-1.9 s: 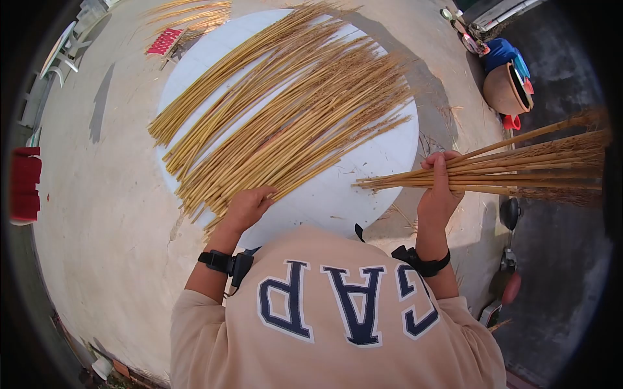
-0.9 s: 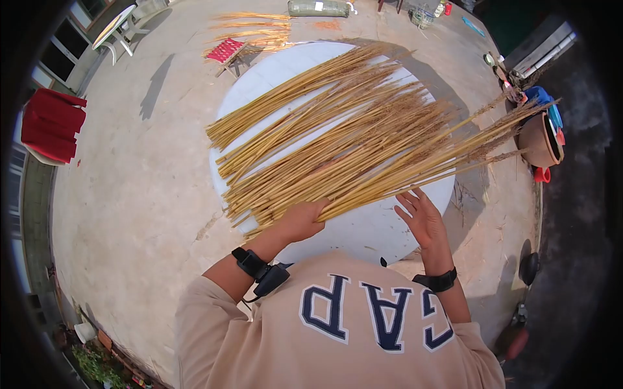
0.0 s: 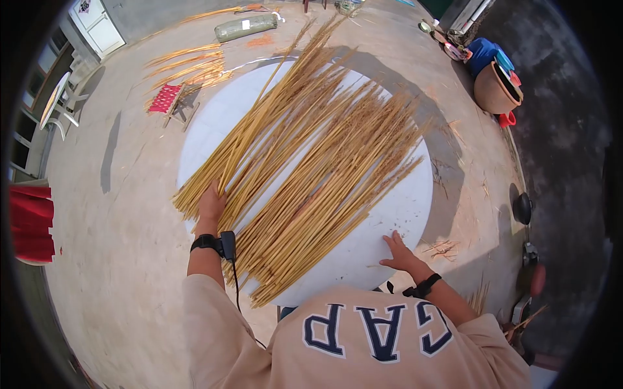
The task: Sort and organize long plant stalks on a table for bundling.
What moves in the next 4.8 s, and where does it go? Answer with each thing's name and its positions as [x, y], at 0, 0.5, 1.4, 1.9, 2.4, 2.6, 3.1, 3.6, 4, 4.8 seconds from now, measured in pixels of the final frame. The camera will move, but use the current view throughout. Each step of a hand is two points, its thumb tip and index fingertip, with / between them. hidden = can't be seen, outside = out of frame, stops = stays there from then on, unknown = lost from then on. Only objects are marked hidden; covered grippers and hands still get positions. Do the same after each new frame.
small bundle of dried stalks: [268, 109] [249, 126] hidden hidden hidden hidden hidden hidden hidden hidden
narrow bunch of dried stalks: [277, 144] [301, 136] [269, 133] [259, 158] stops
large pile of dried stalks: [326, 190] [326, 190] [326, 190] [326, 190] [326, 190] [326, 190] [323, 203] [339, 202] [340, 186] [316, 193]
left hand: [225, 193]/[220, 182] [247, 207]/[245, 201] [228, 200]/[219, 185] [228, 195]/[217, 179] [205, 280]/[194, 278] [225, 294]/[226, 296] [243, 294]/[231, 291] [281, 294]/[259, 284] [304, 332]/[292, 321] [338, 265]/[329, 246]
right hand: [380, 265]/[385, 237] [380, 264]/[385, 236] [381, 265]/[386, 236] [381, 264]/[385, 236] [382, 260]/[385, 236] [381, 257]/[384, 234] [366, 238]/[359, 222] [373, 243]/[365, 223] [378, 242]/[368, 219] [377, 243]/[363, 216]

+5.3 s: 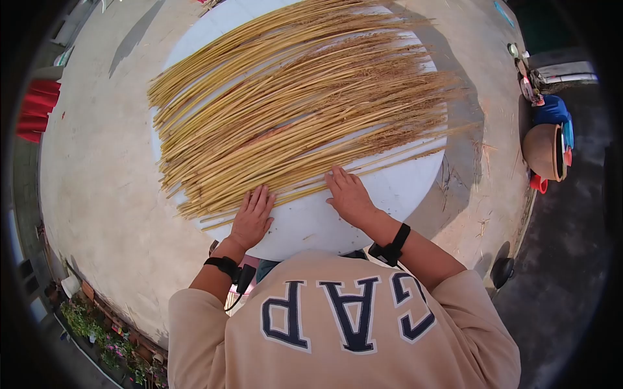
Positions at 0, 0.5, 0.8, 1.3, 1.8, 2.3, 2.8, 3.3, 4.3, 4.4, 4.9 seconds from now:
large pile of dried stalks: [290, 130] [297, 141] [273, 145] [266, 142] [265, 150] [276, 146] [274, 151] [269, 146] [289, 142] [289, 145] [293, 140]
left hand: [272, 221]/[273, 195] [276, 226]/[265, 199] [263, 232]/[255, 211] [201, 242]/[184, 232] [214, 246]/[207, 231] unknown
right hand: [330, 208]/[325, 174] [339, 205]/[337, 177] [345, 205]/[340, 188] [344, 210]/[336, 205] [336, 213]/[328, 196] [324, 210]/[318, 185] [322, 211]/[313, 188] [327, 168]/[318, 155] [332, 192]/[328, 177] [331, 191]/[328, 171] [348, 194]/[341, 181]

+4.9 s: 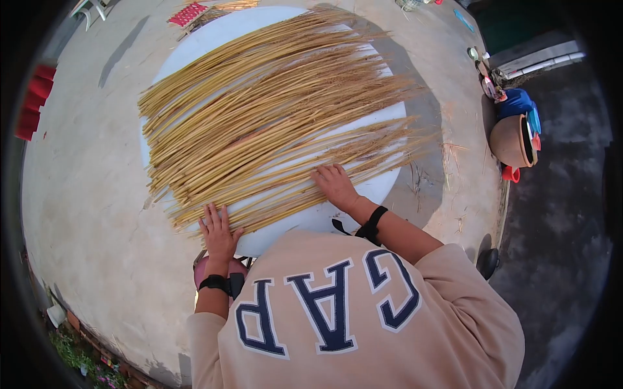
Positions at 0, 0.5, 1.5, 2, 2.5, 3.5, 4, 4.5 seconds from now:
left hand: [242, 229]/[222, 206] [247, 232]/[222, 206] [254, 240]/[234, 211] [251, 235]/[232, 206] [236, 191]/[219, 167] [237, 189]/[227, 169] [225, 184]/[214, 167] [217, 176]/[202, 166]
right hand: [323, 184]/[315, 173] [341, 163]/[335, 158] [314, 174]/[309, 151] [294, 181]/[286, 157] [298, 156]/[292, 135] [314, 155]/[309, 132] [311, 149]/[306, 126] [307, 146]/[303, 125]

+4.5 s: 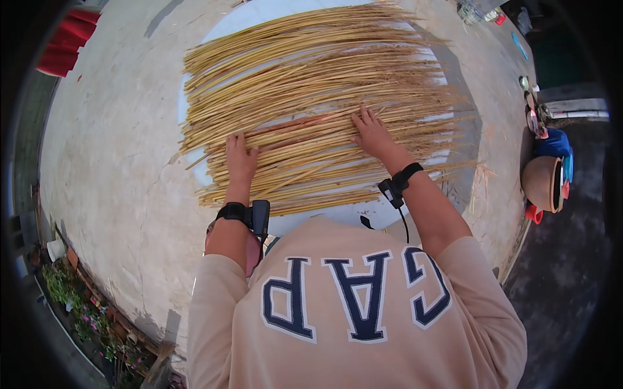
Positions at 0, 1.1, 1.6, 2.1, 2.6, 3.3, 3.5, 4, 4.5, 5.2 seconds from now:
large pile of dried stalks: [311, 124] [304, 128] [304, 128] [304, 128] [304, 128] [327, 125] [325, 125] [325, 122] [314, 123] [306, 126]
left hand: [254, 147]/[241, 133] [247, 103]/[237, 92] [233, 100]/[232, 92] [227, 104]/[238, 97] [236, 113]/[239, 107] [271, 160]/[256, 132] [274, 165]/[256, 135] unknown
right hand: [352, 137]/[353, 114] [275, 197]/[280, 214] [273, 201]/[278, 217] [280, 186]/[270, 194] [285, 206]/[271, 202] [358, 116]/[356, 94] [358, 128]/[359, 105] [335, 110]/[333, 89] [320, 72]/[315, 64] [324, 76]/[319, 69]

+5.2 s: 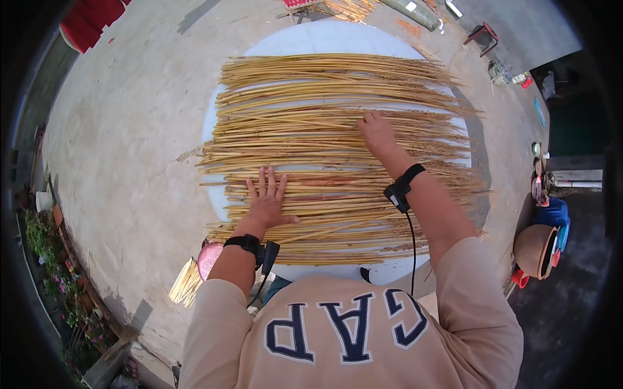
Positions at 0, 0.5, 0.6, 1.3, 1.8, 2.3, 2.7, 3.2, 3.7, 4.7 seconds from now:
right hand: [363, 132]/[360, 124] [330, 161]/[333, 133] [328, 174]/[329, 146] [335, 134]/[342, 110] [353, 148]/[357, 127] [406, 163]/[412, 147] [438, 180]/[438, 170] [441, 198]/[438, 188] [388, 241]/[396, 219] [373, 268]/[375, 244]

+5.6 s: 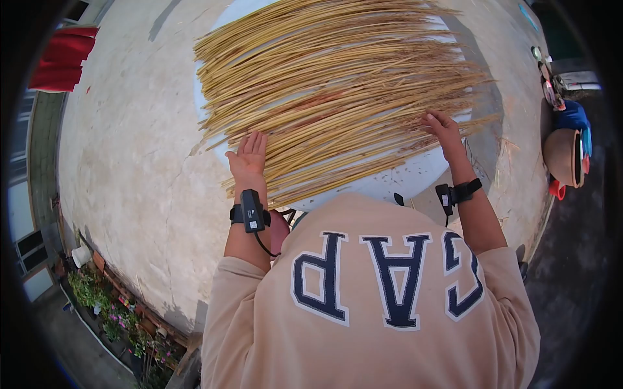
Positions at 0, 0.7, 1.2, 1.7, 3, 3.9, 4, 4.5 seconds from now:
left hand: [224, 151]/[246, 136] [265, 138]/[263, 129] [314, 182]/[315, 152] [311, 184]/[312, 152] [215, 187]/[213, 182] [220, 168]/[210, 163] [227, 165]/[211, 162] [277, 159]/[279, 151]
right hand: [429, 117]/[426, 111] [490, 109]/[479, 106] [525, 81]/[514, 73] [393, 167]/[393, 159] [398, 157]/[395, 145] [396, 153]/[396, 132] [396, 153]/[396, 133] [369, 136]/[364, 131]

